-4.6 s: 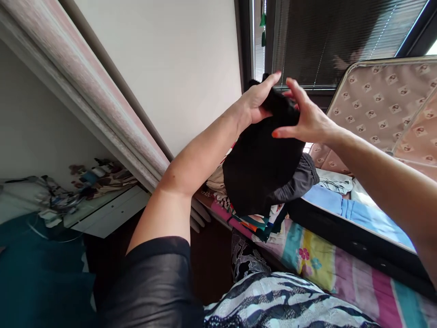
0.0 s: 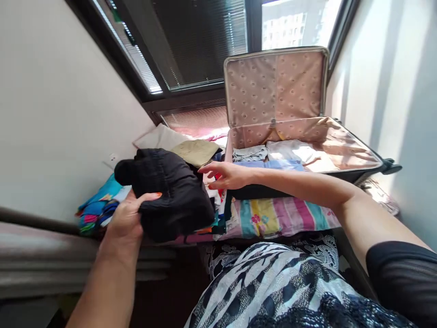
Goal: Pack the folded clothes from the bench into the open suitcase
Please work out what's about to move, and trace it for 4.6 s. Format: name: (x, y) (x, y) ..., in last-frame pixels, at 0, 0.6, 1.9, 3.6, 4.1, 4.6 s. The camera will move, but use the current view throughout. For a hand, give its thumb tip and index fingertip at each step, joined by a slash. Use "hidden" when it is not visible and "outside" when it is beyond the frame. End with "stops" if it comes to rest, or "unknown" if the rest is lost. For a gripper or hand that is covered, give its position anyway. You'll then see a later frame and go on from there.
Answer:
black trousers: (171, 193) (300, 112) (325, 162) (310, 162) stops
olive khaki shorts: (196, 151) (196, 151) (196, 151) (194, 151) (192, 141) (189, 130)
left hand: (158, 193)/(151, 173) (291, 102)/(290, 88) (309, 169)/(306, 167) (190, 164)/(195, 155) unknown
right hand: (207, 187)/(194, 174) (357, 161)/(356, 156) (359, 165)/(352, 164) unknown

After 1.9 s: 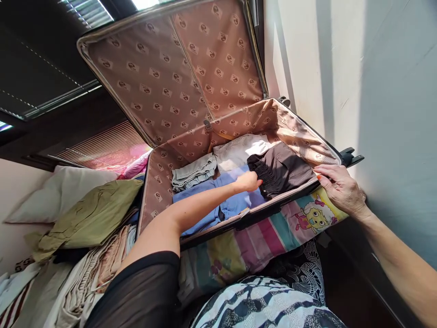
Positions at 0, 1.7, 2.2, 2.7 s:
black trousers: (281, 169) (264, 174) stops
olive khaki shorts: (92, 217) (96, 213) (70, 212) (31, 210)
left hand: (267, 179)/(263, 178) (88, 243)/(100, 219) unknown

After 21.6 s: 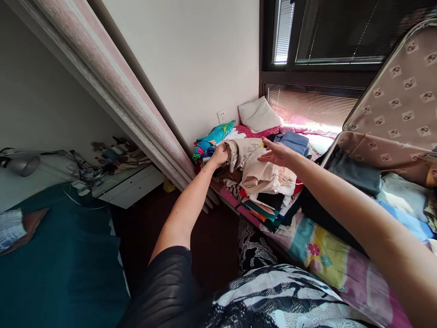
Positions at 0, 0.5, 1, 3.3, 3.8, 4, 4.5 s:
grey-beige folded trousers: (239, 151) (263, 128) outside (429, 210) (412, 223) stops
left hand: (233, 146)/(238, 145) (261, 170)/(271, 155) (293, 178)/(305, 175) (376, 218)/(393, 219) (267, 184)/(261, 165) (263, 169)/(262, 164) (282, 189)/(281, 176)
right hand: (257, 137)/(259, 144) (281, 129)/(280, 130) outside unknown

